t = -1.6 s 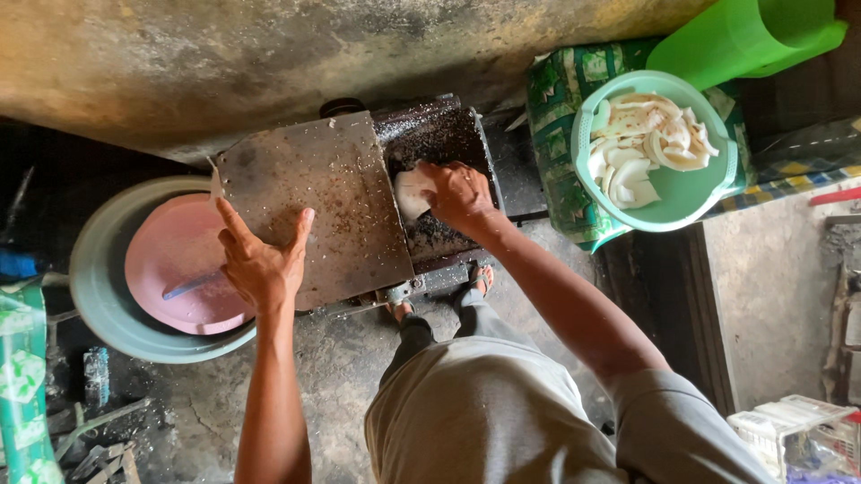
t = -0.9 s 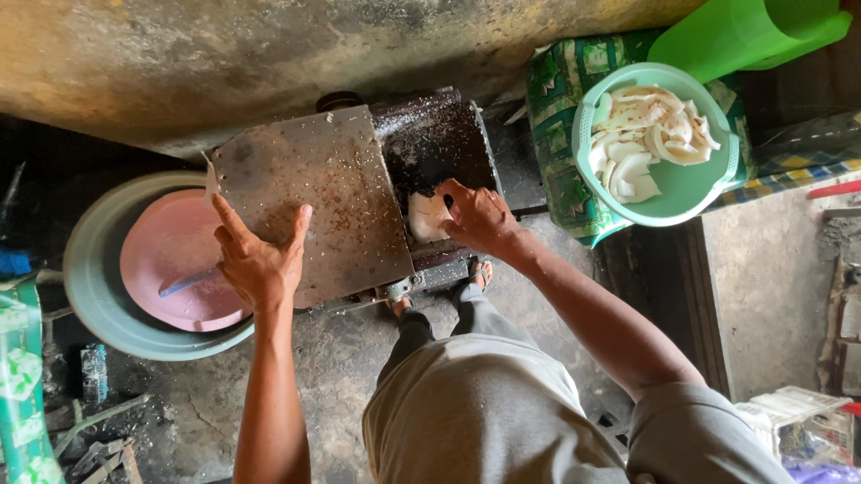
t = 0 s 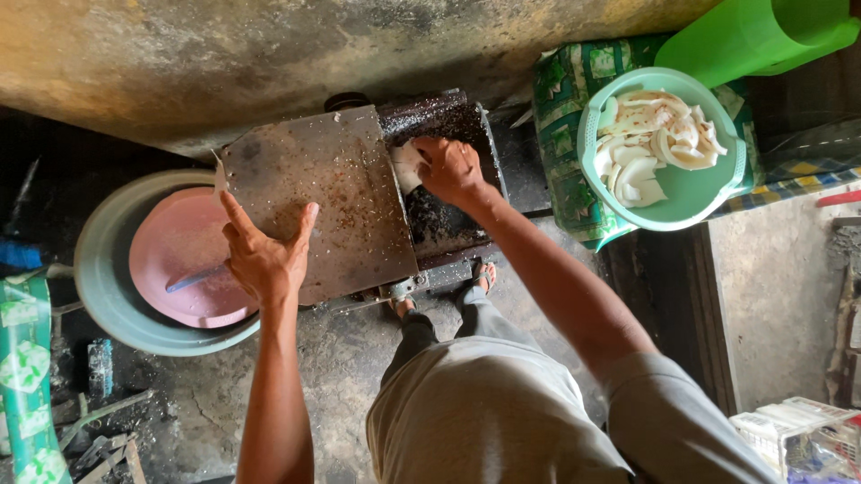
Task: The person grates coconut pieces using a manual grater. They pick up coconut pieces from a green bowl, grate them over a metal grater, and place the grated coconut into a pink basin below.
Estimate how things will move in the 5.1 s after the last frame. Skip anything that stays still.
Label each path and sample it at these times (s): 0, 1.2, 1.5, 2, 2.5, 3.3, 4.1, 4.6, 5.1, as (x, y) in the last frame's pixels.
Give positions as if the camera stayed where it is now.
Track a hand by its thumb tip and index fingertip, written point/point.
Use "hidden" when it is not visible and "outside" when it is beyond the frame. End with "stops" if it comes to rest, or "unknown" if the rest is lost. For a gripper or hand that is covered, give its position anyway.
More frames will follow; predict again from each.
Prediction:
white coconut chunk: (406, 165) (416, 184) (411, 189) (420, 173) (404, 164) (412, 184) (404, 189) hidden hidden
right hand: (422, 168)/(414, 148) (435, 195)/(424, 169) (429, 201)/(423, 177) (435, 181)/(427, 160) (416, 163)/(410, 155) (434, 181)/(430, 183) (421, 184)/(416, 188) (417, 182)/(413, 189) (524, 157)/(518, 155)

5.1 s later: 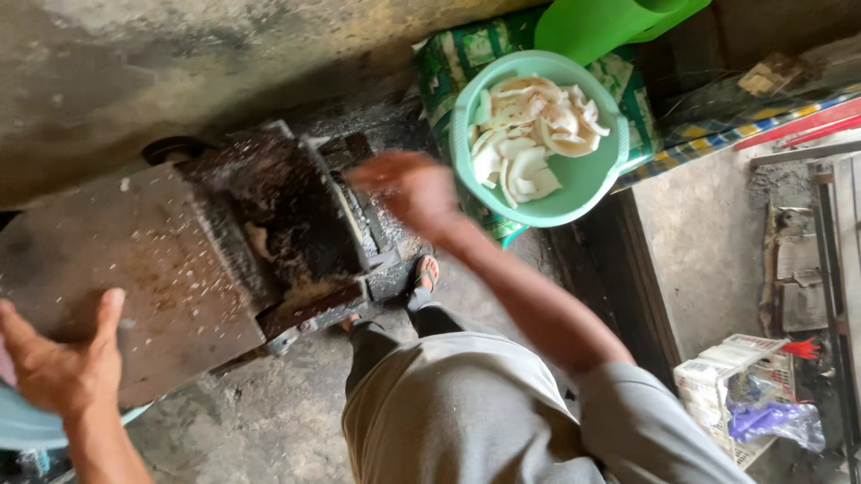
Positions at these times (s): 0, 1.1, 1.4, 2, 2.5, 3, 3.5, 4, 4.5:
small coconut piece: hidden (512, 150) (276, 212) (270, 218) hidden hidden hidden hidden hidden
large curved coconut piece: (531, 175) (531, 175) (531, 175) (531, 175) (531, 175) (531, 175) (530, 184) (399, 202) (173, 301)
left hand: (112, 296)/outside (105, 291)/outside (110, 295)/outside (113, 298)/outside (103, 301)/outside (102, 294)/outside (97, 298)/outside (120, 301)/(46, 301) (181, 334)/(155, 300)
right hand: (369, 189)/(360, 189) (509, 166)/(506, 153) (288, 210)/(274, 197) (279, 207)/(284, 206) (263, 203)/(262, 196) (525, 205)/(540, 166) (547, 191)/(546, 185) (428, 188)/(418, 185) (258, 325)/(234, 264)

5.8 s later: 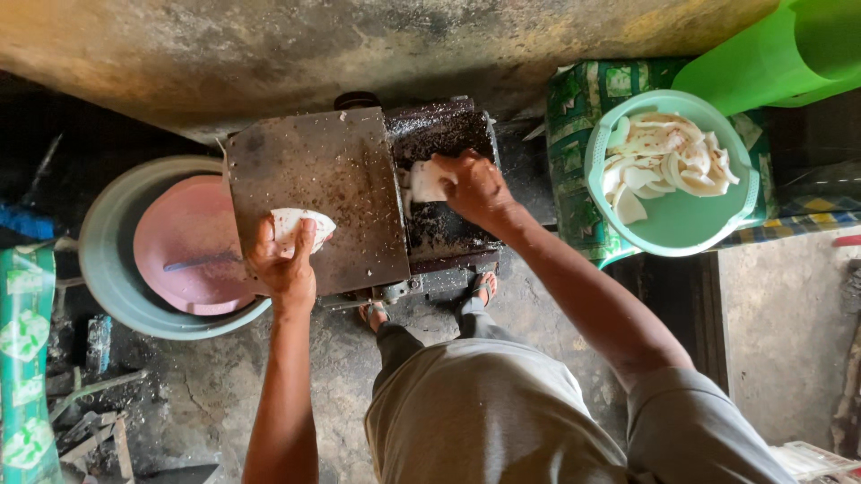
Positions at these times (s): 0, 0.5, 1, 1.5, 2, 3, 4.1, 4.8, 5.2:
broken coconut half-piece: (429, 180) (418, 177) (415, 175) (433, 210) (422, 215) (413, 185) (408, 191) stops
right hand: (438, 182)/(443, 172) (434, 173)/(435, 164) (423, 176)/(413, 158) (440, 212)/(453, 200) (423, 216)/(442, 205) (417, 187)/(426, 177) (429, 185)/(429, 192) (422, 184)/(420, 188) (416, 182)/(418, 186)

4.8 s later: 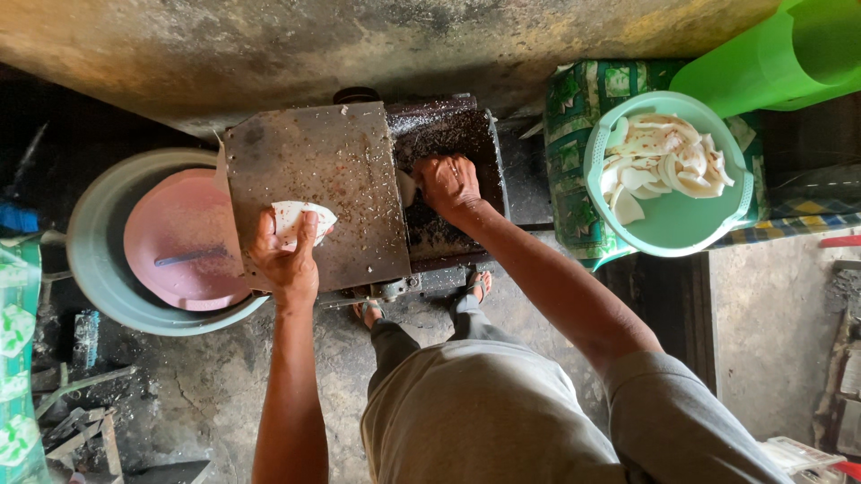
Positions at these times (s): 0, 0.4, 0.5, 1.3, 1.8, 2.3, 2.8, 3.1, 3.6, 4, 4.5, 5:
large curved coconut piece: (303, 222) (302, 224) (302, 224) (432, 188) (432, 179) (412, 175) (410, 174) (414, 181) (409, 190) (405, 189) hidden hidden
left hand: (312, 213)/(304, 217) (316, 212)/(306, 218) (315, 211)/(301, 222) (411, 198)/(386, 181) (334, 217)/(235, 191) (336, 217)/(238, 191) (335, 215)/(235, 188) (335, 216)/(237, 188) (335, 215)/(236, 188) (336, 216)/(236, 190) (336, 219)/(240, 191) (322, 215)/(238, 191)
right hand: (423, 180)/(421, 185) (417, 179)/(419, 182) (420, 178)/(421, 182) (447, 199)/(454, 153) (442, 173)/(437, 157) (425, 175)/(424, 159) (416, 180)/(422, 175) (434, 172)/(437, 180) (429, 182)/(430, 189) (422, 182)/(423, 189) (417, 183)/(421, 190) (513, 164)/(505, 166)

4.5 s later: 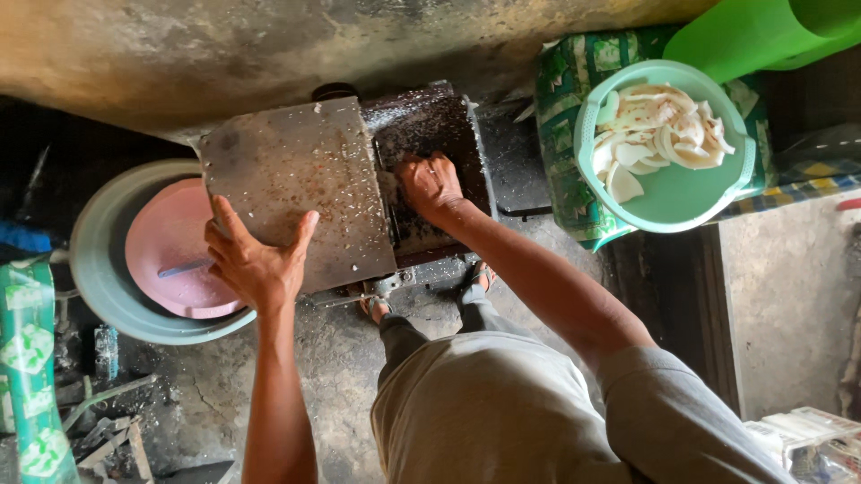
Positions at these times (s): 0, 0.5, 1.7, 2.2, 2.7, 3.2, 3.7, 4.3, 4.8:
round coconut slice: (623, 184) (623, 184) (643, 178) (502, 152) (410, 168) (402, 180) (415, 176) (402, 172) (401, 180)
left hand: (317, 220)/(219, 199) (303, 217)/(217, 200) (289, 213)/(228, 197) (292, 212)/(219, 198) (309, 226)/(217, 198) stops
right hand: (402, 176)/(408, 183) (494, 150)/(486, 152) (654, 190)/(646, 168) (527, 180)/(524, 125) (430, 186)/(421, 162) (422, 195)/(408, 175) (438, 181)/(429, 145) (420, 192)/(416, 174) (424, 200)/(412, 194)

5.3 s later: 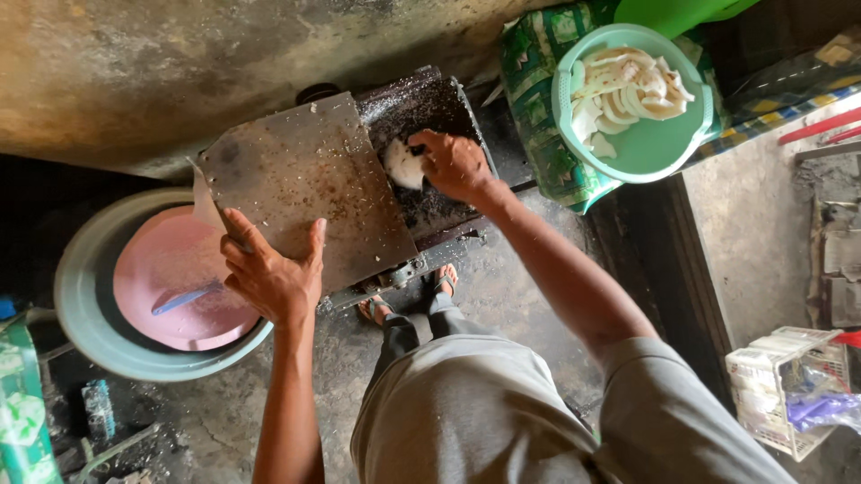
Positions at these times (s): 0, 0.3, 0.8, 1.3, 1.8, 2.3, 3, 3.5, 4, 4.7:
small coconut wedge: hidden hidden hidden hidden hidden hidden hidden hidden (633, 106) (426, 152)
left hand: (324, 223)/(228, 210) (323, 222)/(227, 208) (322, 219)/(227, 209) (323, 220)/(226, 208) (323, 220)/(228, 208) (325, 220)/(229, 209) (318, 218)/(228, 208) (320, 218)/(252, 201) (316, 212)/(250, 199) (313, 220)/(237, 206)
right hand: (426, 163)/(411, 148) (424, 160)/(409, 162) (413, 171)/(401, 167) (417, 163)/(407, 157) (406, 166)/(402, 164) (405, 165)/(400, 165) (497, 125)/(496, 115) (585, 148)/(588, 116) (640, 106)/(632, 92) (441, 147)/(424, 127)

